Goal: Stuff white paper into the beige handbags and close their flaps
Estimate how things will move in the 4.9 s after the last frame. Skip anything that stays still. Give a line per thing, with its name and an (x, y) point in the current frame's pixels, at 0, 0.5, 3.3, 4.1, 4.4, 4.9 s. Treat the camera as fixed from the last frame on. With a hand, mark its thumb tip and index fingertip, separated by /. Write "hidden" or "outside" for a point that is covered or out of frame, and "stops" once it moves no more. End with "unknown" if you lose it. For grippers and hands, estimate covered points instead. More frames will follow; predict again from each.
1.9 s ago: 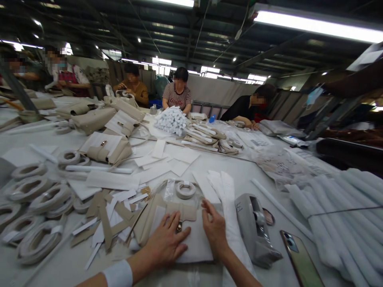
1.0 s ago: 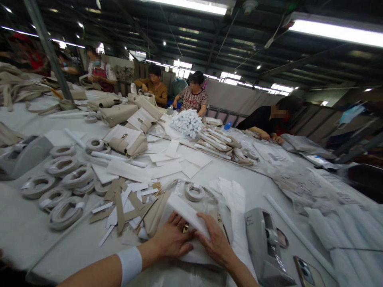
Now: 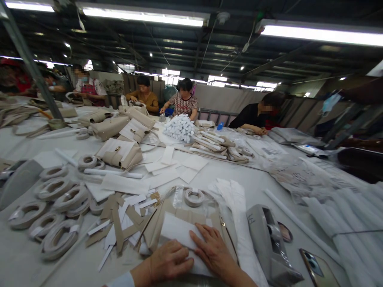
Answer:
white foam sheet: (183, 233) (193, 239) (184, 232) (191, 237) stops
left hand: (187, 262)/(190, 262) (190, 257)/(190, 236) (203, 254)/(212, 243) (206, 274)/(212, 244) (205, 274)/(211, 245) (204, 274)/(210, 242)
right hand: (198, 249)/(191, 233) (198, 251)/(206, 228) (231, 210)/(224, 191) (219, 197)/(216, 197) (217, 236)/(212, 240) (218, 269)/(207, 267)

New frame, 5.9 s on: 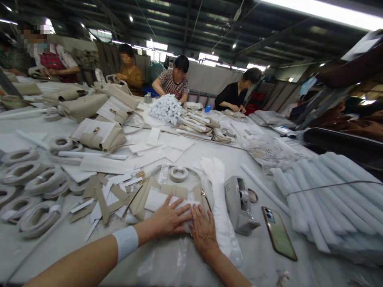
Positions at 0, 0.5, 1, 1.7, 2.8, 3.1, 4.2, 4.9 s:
clear plastic strip: (181, 257) (181, 257) (181, 257) (199, 274) (192, 201) (192, 200) (195, 202) (201, 207)
left hand: (187, 231)/(195, 214) (193, 235)/(195, 213) (192, 231)/(191, 216) (192, 231)/(196, 217) (190, 228)/(192, 217) (192, 228)/(195, 216) (192, 236)/(194, 213) (193, 235)/(194, 211)
right hand: (195, 223)/(191, 208) (196, 227)/(194, 213) (201, 268)/(189, 254) (201, 254)/(189, 249) (192, 206)/(194, 215) (192, 206)/(193, 213) (195, 206)/(191, 197) (193, 194)/(191, 195)

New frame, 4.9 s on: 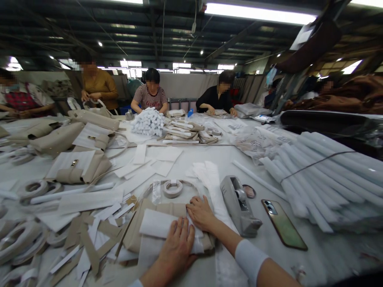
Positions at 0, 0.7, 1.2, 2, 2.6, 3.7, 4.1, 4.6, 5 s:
clear plastic strip: (193, 226) (193, 225) (192, 225) (193, 226) (193, 225) (191, 216) (189, 215) stops
left hand: (197, 256)/(193, 226) (188, 254)/(193, 229) (187, 254)/(193, 230) (187, 252)/(193, 230) (191, 255)/(193, 229) (193, 247)/(193, 226) (192, 237)/(191, 224) (189, 231)/(189, 222) (190, 230)/(190, 223)
right hand: (188, 209)/(186, 209) (255, 211)/(254, 221) (252, 213)/(252, 222) (263, 240)/(261, 250) (254, 229)/(251, 229) (196, 207)/(196, 210) (195, 207)/(194, 211) (189, 204)/(189, 205) (188, 206)/(189, 205)

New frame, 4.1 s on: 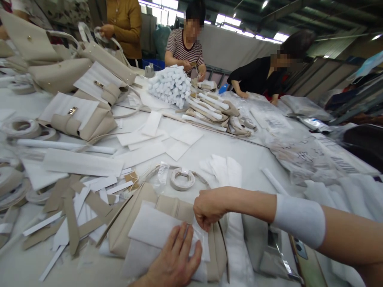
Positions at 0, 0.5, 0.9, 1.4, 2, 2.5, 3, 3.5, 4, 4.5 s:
clear plastic strip: (199, 232) (197, 225) (197, 224) (197, 222) (197, 223) (197, 224) (201, 234) (199, 233) (199, 233) hidden
left hand: (195, 260)/(199, 243) (194, 251)/(197, 240) (196, 252)/(198, 240) (196, 250)/(198, 240) (196, 249)/(198, 240) (197, 260)/(199, 243) (199, 272)/(200, 245) (202, 274)/(200, 246) (199, 273)/(199, 240) (201, 272)/(201, 234)
right hand: (210, 225)/(209, 231) (200, 211)/(200, 213) (198, 213)/(199, 210) (200, 203)/(200, 208) (197, 206)/(195, 210) (196, 203)/(196, 204) (196, 224)/(200, 218) (195, 228)/(199, 217) (197, 213)/(197, 208) (196, 224)/(191, 208)

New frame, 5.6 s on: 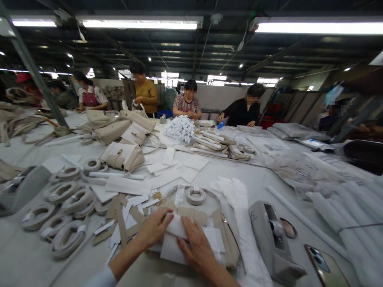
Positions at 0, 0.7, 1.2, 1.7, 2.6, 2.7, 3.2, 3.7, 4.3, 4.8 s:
white foam sheet: (193, 233) (192, 232) (192, 231) (192, 231) (189, 230) (190, 229) (185, 230) (184, 228) (184, 227) (185, 224)
left hand: (171, 216)/(173, 214) (173, 206)/(168, 209) (173, 206)/(168, 208) (168, 205)/(167, 206) (169, 241)/(176, 225) (169, 241)/(175, 224) (170, 244)/(177, 225) (169, 244)/(176, 223) (170, 242)/(174, 224) (170, 238)/(172, 221)
right hand: (180, 240)/(179, 218) (182, 239)/(177, 222) (183, 241)/(176, 226) (180, 238)/(175, 226) (182, 212)/(179, 209) (185, 197)/(184, 191) (182, 185)/(182, 183) (180, 182)/(179, 184) (181, 184)/(181, 187) (176, 181)/(177, 184)

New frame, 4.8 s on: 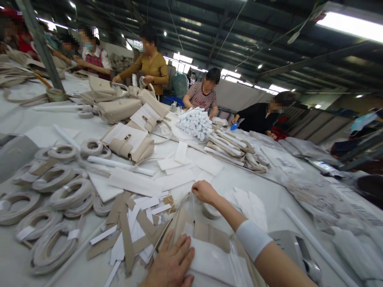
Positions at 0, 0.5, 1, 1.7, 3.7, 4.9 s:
white foam sheet: (214, 261) (212, 263) (220, 268) (221, 266) (219, 267) (221, 269)
clear plastic strip: (191, 205) (191, 212) (195, 242) (193, 251) (190, 206) (189, 253)
left hand: (195, 279)/(195, 250) (193, 276)/(195, 250) (192, 278)/(196, 254) (186, 272)/(193, 250) (190, 277)/(195, 251) (189, 277)/(192, 254)
right hand: (195, 190)/(195, 194) (194, 199)/(196, 204) (199, 256)/(193, 262) (202, 278)/(190, 277) (197, 181)/(196, 184) outside/(188, 286)

